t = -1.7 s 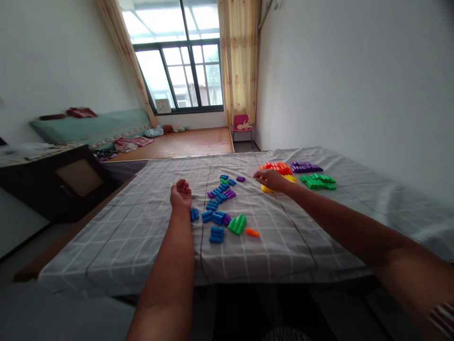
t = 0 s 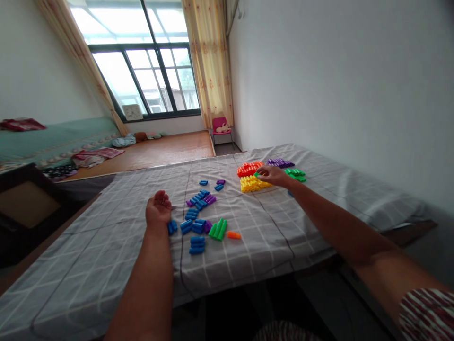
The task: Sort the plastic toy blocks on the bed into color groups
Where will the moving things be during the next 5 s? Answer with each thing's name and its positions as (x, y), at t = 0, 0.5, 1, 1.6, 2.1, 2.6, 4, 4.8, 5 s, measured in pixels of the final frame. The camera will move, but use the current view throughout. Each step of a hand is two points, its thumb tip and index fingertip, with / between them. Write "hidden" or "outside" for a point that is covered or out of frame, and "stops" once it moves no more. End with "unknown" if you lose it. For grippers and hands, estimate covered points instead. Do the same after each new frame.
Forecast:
small green block: (258, 174) (300, 173) (299, 177) hidden hidden hidden hidden hidden hidden
green ridged blocks: (218, 229) (218, 229) (218, 229) (219, 226) (228, 206) (210, 199) (219, 205) (220, 207) (220, 208)
left hand: (156, 197)/(160, 193) (157, 196)/(160, 192) (157, 196)/(159, 192) (153, 198)/(155, 194) (176, 189)/(179, 188) (210, 200)/(209, 198) (199, 192)/(202, 194) (196, 191)/(199, 194) (196, 191)/(198, 194)
right hand: (258, 178)/(257, 174) (298, 174)/(300, 175) (298, 170)/(298, 170) (219, 237)/(216, 222) (229, 205)/(225, 198) (214, 197)/(214, 190) (223, 205)/(219, 197) (223, 215)/(216, 203) (223, 216)/(216, 204)

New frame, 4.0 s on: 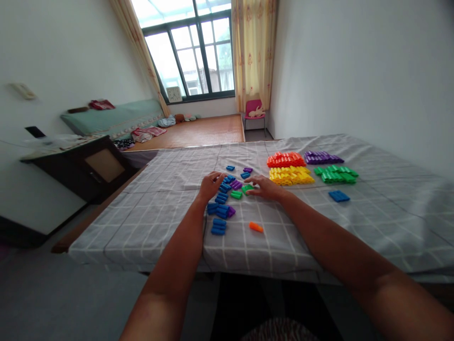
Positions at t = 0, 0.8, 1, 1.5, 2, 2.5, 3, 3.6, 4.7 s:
green ridged blocks: (243, 191) (244, 194) (244, 195) (244, 193) (339, 169) (361, 170) (362, 180) stops
left hand: (225, 175)/(228, 178) (222, 174)/(224, 178) (222, 174)/(223, 177) (218, 174)/(219, 176) (217, 174)/(217, 176) (217, 174)/(217, 176) (218, 174)/(217, 176) (182, 171)/(187, 170) (185, 175)/(190, 171)
right hand: (247, 193)/(244, 184) (246, 203)/(240, 189) (246, 203)/(240, 190) (240, 201)/(237, 191) (331, 172)/(328, 165) (353, 174)/(350, 161) (367, 178)/(365, 178) (319, 163)/(314, 158) (213, 236)/(204, 224)

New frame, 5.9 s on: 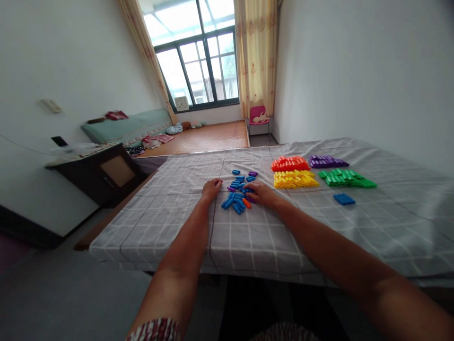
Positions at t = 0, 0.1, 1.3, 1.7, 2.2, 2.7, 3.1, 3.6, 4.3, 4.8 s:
blue block: (247, 191) (247, 191) (257, 191) (257, 185) (359, 192) (355, 195) (353, 196) (356, 199) stops
small blue block: hidden hidden hidden hidden hidden hidden hidden (240, 186) (244, 186) (362, 184)
right hand: (247, 195)/(242, 190) (250, 193)/(244, 189) (256, 195)/(255, 190) (257, 191)/(254, 184) (364, 197)/(355, 187) (362, 201)/(351, 190) (360, 202)/(348, 190) (313, 188)/(307, 179) (245, 192)/(244, 185) (353, 181)/(359, 182)

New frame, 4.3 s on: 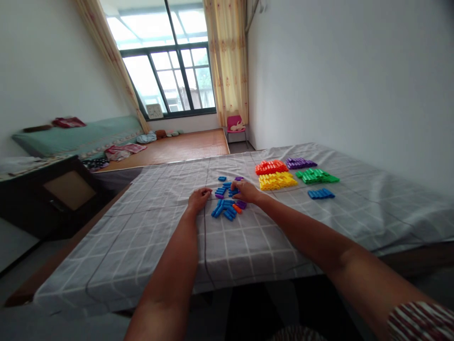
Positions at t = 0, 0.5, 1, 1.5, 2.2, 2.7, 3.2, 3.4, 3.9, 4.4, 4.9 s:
small blue block: (233, 192) (332, 180) (335, 190) (337, 193) (337, 193) (337, 193) hidden hidden hidden hidden hidden
small blue block: (229, 214) (229, 214) (229, 214) (229, 214) (271, 202) (282, 202) (303, 195) (302, 198) (302, 198) (302, 198) hidden
blue ridged block: (228, 205) (228, 205) (228, 205) (228, 205) (228, 205) (228, 205) (228, 205) (228, 205) (231, 208) (238, 216) (301, 183)
right hand: (235, 198)/(233, 191) (325, 178)/(329, 179) (340, 185)/(338, 189) (271, 190)/(267, 187) (275, 202)/(272, 200) (282, 206)/(278, 199) (301, 197)/(299, 190) (275, 199)/(272, 193) (237, 211)/(228, 204) (242, 222)/(236, 214) (302, 191)/(295, 182)

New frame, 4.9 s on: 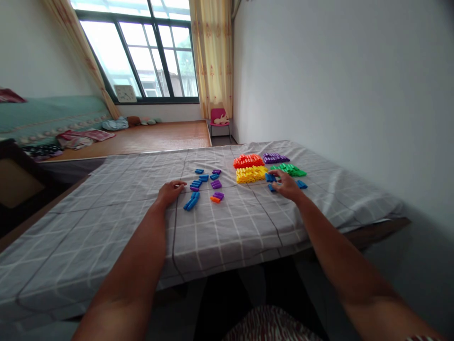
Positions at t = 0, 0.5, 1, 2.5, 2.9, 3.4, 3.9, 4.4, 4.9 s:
blue ridged block: (271, 177) (281, 186) (276, 187) hidden hidden hidden hidden hidden hidden
small blue block: (204, 178) (204, 178) (204, 178) (297, 184) (295, 186) (295, 186) (295, 186) hidden hidden
blue ridged block: (196, 184) (196, 184) (196, 184) (196, 184) (196, 184) (196, 184) (196, 184) (276, 167) (303, 178)
right hand: (272, 185)/(267, 176) (281, 189)/(277, 182) (245, 193)/(237, 185) (289, 185)/(293, 181) (297, 181)/(296, 181) (229, 192)/(225, 188) (194, 189)/(192, 183) (279, 166)/(281, 164) (309, 177)/(310, 176)

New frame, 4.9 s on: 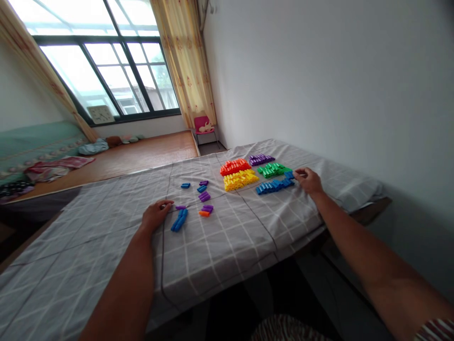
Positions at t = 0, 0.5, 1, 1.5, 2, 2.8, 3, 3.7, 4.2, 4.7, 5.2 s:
small blue block: (201, 189) (201, 189) (201, 189) (202, 189) (286, 167) (296, 182) (296, 182) (296, 182) (296, 182) hidden hidden
small blue block: (186, 186) (186, 186) (186, 186) (186, 186) (186, 186) (186, 186) (186, 186) (186, 188) (237, 174) (297, 173) (295, 179)
right hand: (294, 174)/(296, 173) (293, 174)/(292, 176) (229, 188)/(227, 185) (200, 192)/(200, 187) (282, 171)/(284, 167) (301, 175)/(296, 168) (273, 169)/(267, 164) (187, 193)/(183, 191) (240, 178)/(237, 172) (299, 177)/(299, 174) (299, 176)/(299, 174)

